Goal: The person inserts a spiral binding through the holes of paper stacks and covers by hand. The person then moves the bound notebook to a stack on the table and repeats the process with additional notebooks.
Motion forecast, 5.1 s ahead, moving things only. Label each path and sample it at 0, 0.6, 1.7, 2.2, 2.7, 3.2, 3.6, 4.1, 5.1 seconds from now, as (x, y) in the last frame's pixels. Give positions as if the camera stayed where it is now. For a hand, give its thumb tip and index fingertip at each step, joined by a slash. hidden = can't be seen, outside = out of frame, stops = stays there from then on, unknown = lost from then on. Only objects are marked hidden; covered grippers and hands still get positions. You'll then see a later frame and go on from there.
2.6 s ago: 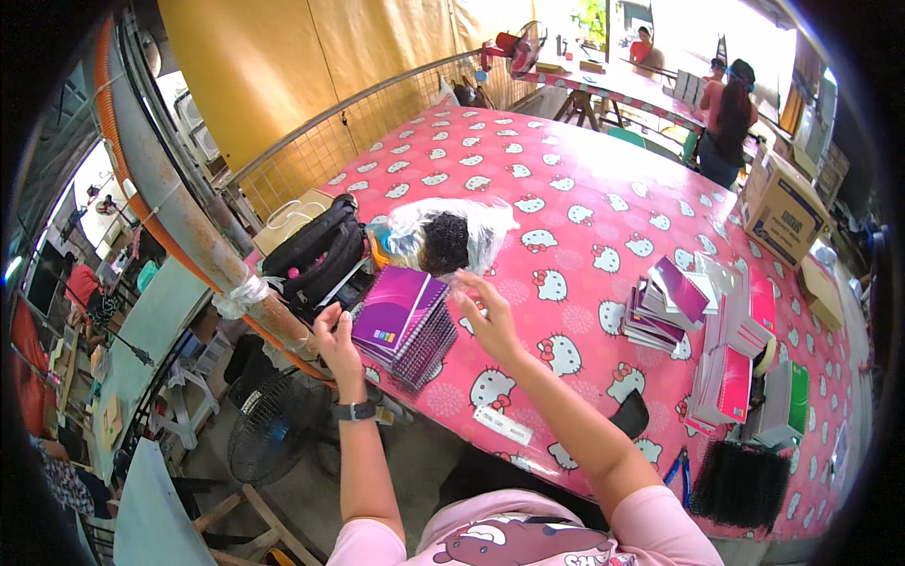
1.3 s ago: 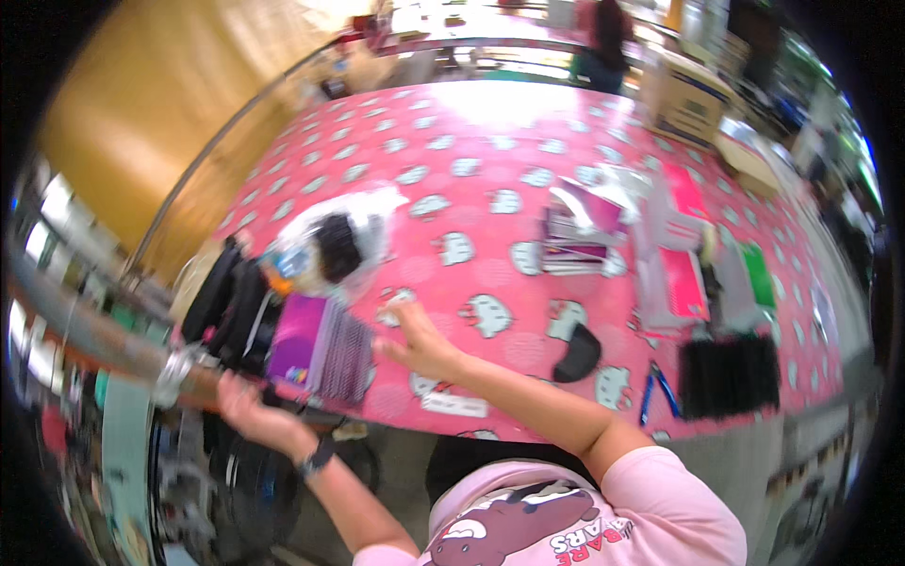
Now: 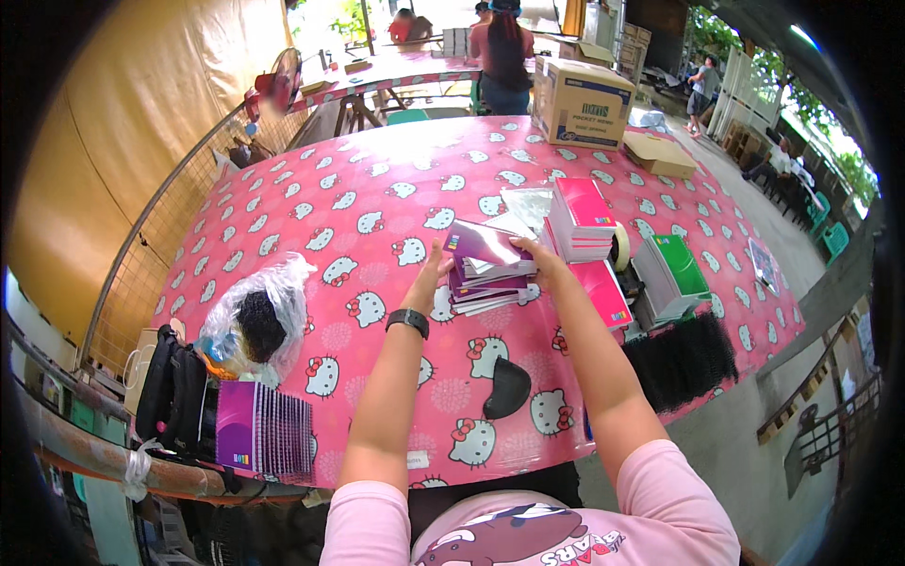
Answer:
stack of unbound purple notebooks: (488, 259) (487, 273) (476, 303) stops
purple notebook: hidden hidden (479, 327) (498, 329) (466, 442) (480, 442) (475, 442) stops
black spiral coil: hidden hidden hidden hidden hidden hidden (625, 362) (552, 433) (539, 450)
left hand: (437, 242)/(438, 254) (466, 271)/(447, 268) (465, 337)/(427, 296) (461, 358)/(412, 318) (455, 445)/(441, 427) (490, 446)/(496, 438) (497, 446)/(500, 435) (498, 448)/(503, 435) (507, 456)/(508, 441)
right hand: (510, 241)/(510, 247) (517, 268)/(516, 268) (492, 336)/(504, 293) (518, 326)/(527, 321) (491, 425)/(493, 419) (601, 367)/(609, 362) (632, 350)/(634, 343) (541, 443)/(533, 430) (505, 420)/(490, 377)

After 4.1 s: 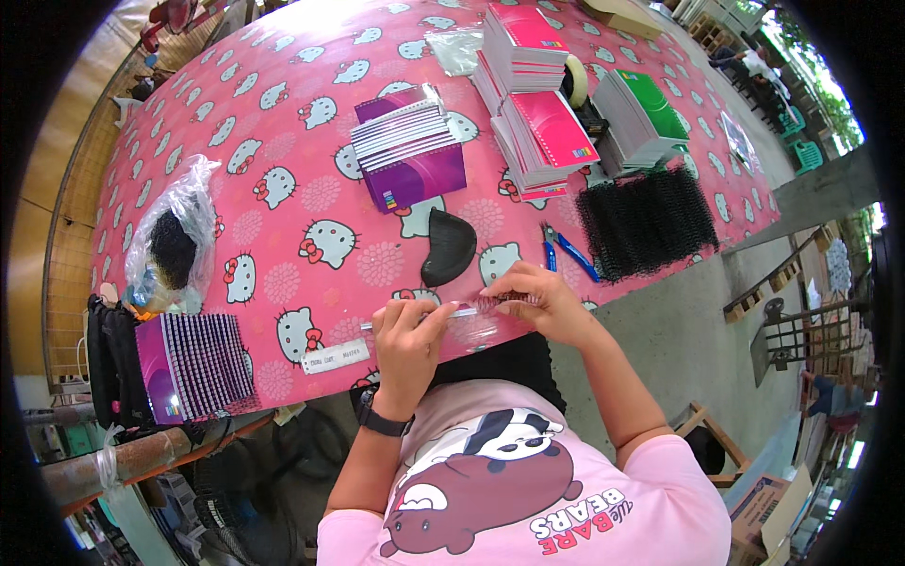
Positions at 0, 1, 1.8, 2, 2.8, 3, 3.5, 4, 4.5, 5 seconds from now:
black curved rubber pad: (448, 248) (440, 251) (478, 321) (473, 318) (436, 313) (430, 332) (421, 301) (406, 296) (458, 258) (470, 254)
purple notebook: (417, 318) (411, 321) (412, 323) (410, 324) (405, 324) (389, 331) (426, 325) (418, 316) (420, 309) (397, 318)
black spiral coil: (512, 297) (496, 317) (489, 324) (487, 324) (447, 328) (409, 337) (424, 336) (422, 321) (415, 308) (389, 314)
left hand: (448, 322)/(452, 305) (461, 330)/(459, 311) (443, 330)/(428, 317) (441, 331)/(429, 318) (401, 337)/(376, 305) (379, 337)/(375, 324) (369, 335)/(368, 317) (364, 325)/(362, 306) (375, 326)/(378, 310) (374, 321)/(365, 311)
right hand: (500, 311)/(488, 295) (455, 284)/(429, 234) (495, 324)/(465, 306) (475, 325)/(456, 305) (443, 329)/(426, 304) (445, 352)/(417, 328) (422, 334)/(411, 307) (406, 327)/(398, 298) (436, 293)/(431, 254) (394, 329)/(379, 303)

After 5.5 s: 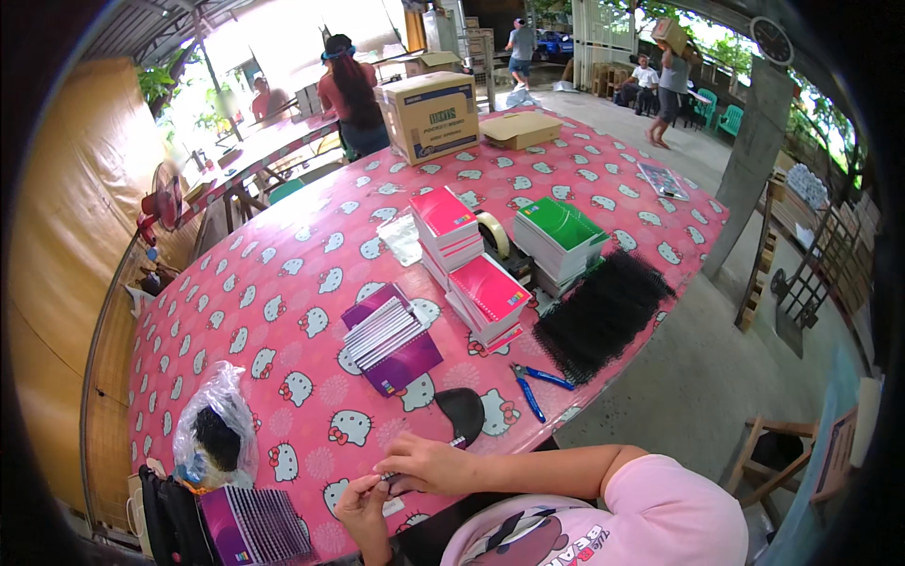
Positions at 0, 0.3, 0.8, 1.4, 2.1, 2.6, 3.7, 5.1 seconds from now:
purple notebook: (403, 475) (390, 482) (365, 502) (220, 527) stops
purple notebook: hidden hidden hidden hidden hidden (398, 364) (401, 478) (411, 475)
black spiral coil: (399, 474) (386, 480) (319, 506) (241, 528) stops
left hand: (381, 482)/(376, 477) (370, 489)/(362, 486) (355, 495)/(338, 492) (211, 552)/(208, 543) outside/(203, 548) (328, 510)/(319, 511) (391, 490)/(381, 481) (441, 467)/(431, 458)
right hand: (396, 483)/(379, 468) (380, 491)/(366, 474) (356, 497)/(349, 488) (211, 482)/(208, 473) (228, 492)/(217, 463) (409, 348)/(402, 341) (420, 475)/(408, 451) (555, 324)/(557, 313)

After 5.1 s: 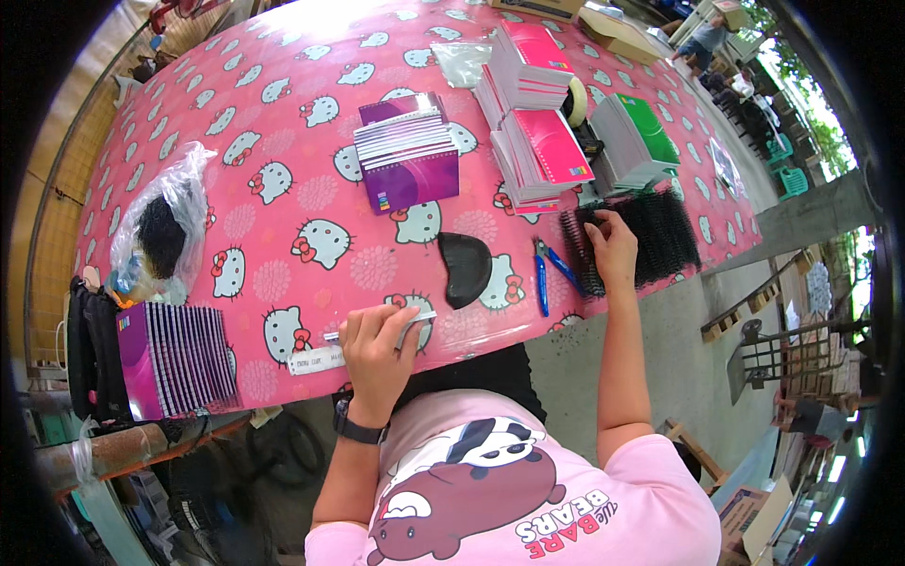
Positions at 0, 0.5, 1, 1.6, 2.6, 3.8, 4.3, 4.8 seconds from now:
black curved rubber pad: (465, 267) (465, 267) (465, 267) (465, 267) (486, 299) (449, 286) (485, 254) (472, 248)
purple notebook: (382, 325) (404, 317) (427, 311) (427, 318) (427, 335) (437, 330) (447, 319) (418, 326)
black spiral coil: (583, 238) (509, 293) (509, 304) (504, 316) (501, 351) (441, 328) (447, 310) (408, 317)
left hand: (419, 327)/(414, 312) (445, 321)/(441, 308) (464, 315)/(463, 300) (475, 328)/(477, 308) (443, 344)/(428, 335) (433, 338)/(398, 324) (437, 327)/(403, 311) (423, 324)/(399, 322)
right hand: (592, 223)/(597, 214) (492, 299)/(480, 287) (496, 307)/(488, 298) (496, 327)/(491, 307) (502, 327)/(480, 309) (451, 305)/(438, 285) (445, 298)/(442, 250) (416, 323)/(410, 307)

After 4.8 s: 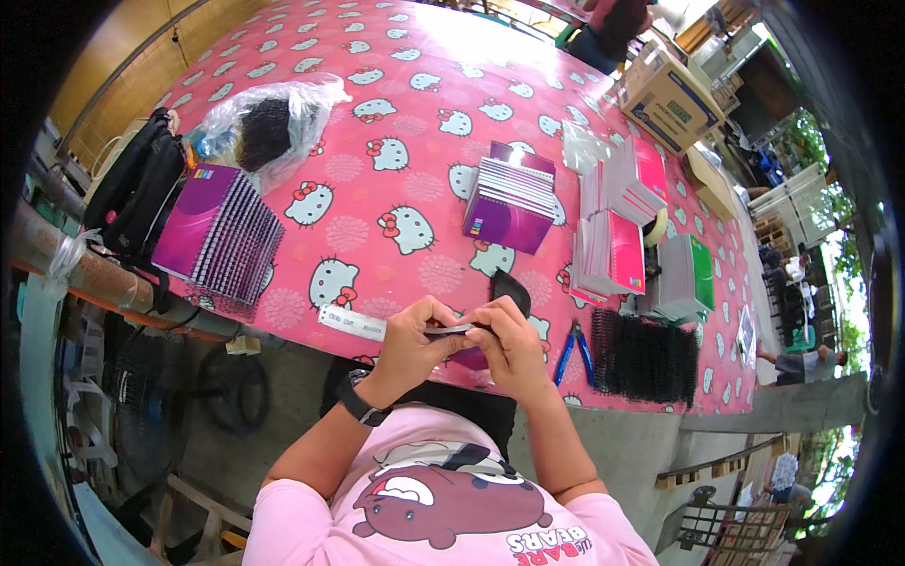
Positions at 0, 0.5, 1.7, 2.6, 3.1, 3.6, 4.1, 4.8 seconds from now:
black curved rubber pad: (509, 291) (509, 291) (509, 291) (509, 291) (509, 291) (509, 291) (509, 291) (522, 315)
purple notebook: (460, 340) (227, 209) (191, 213) stops
purple notebook: hidden hidden (501, 208) (457, 328) (443, 326) (457, 330) stops
black spiral coil: (455, 328) (192, 183) (214, 219) stops
black spiral coil: hidden hidden hidden hidden (598, 331) (536, 355) (526, 359) (525, 360)
left hand: (468, 339)/(450, 327) (161, 246)/(168, 235) (272, 266)/(218, 240) (456, 335)/(472, 323) (463, 338)/(472, 329) (475, 345)/(485, 335) (489, 355)/(500, 338) (486, 357)/(490, 342)
right hand: (469, 333)/(471, 319) (496, 300)/(523, 254) (502, 219)/(513, 208) (481, 324)/(485, 318) (598, 326)/(607, 318) (522, 352)/(517, 338) (513, 354)/(510, 326) (512, 344)/(524, 297)

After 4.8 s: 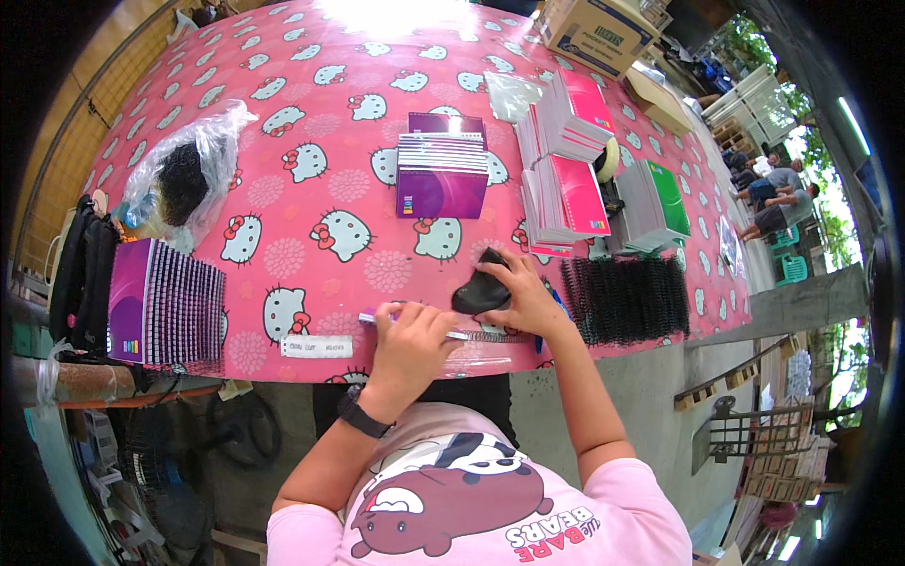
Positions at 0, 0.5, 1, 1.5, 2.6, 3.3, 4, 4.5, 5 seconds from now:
black curved rubber pad: (484, 287) (487, 333) (466, 318) (448, 318) (435, 281) (453, 279) stops
purple notebook: (414, 327) (427, 334) (423, 326) (410, 321) (426, 325) (410, 328) (154, 319) (81, 283) (132, 304)
black spiral coil: (495, 337) (489, 350) (482, 342) (457, 332) (429, 323) (417, 325) (154, 298) (76, 262) (154, 302)
left hand: (455, 343)/(454, 328) (440, 346)/(436, 332) (445, 338)/(431, 295) (417, 334)/(390, 311) (424, 332)/(394, 309) (422, 330)/(404, 321) (75, 363)/(93, 334) unknown
right hand: (481, 320)/(481, 268) (521, 343)/(472, 331) (475, 333)/(457, 309) (469, 326)/(444, 315) (438, 300)/(447, 266) (415, 329)/(425, 312) (451, 300)/(457, 252) (422, 321)/(415, 304) (288, 302)/(278, 292)

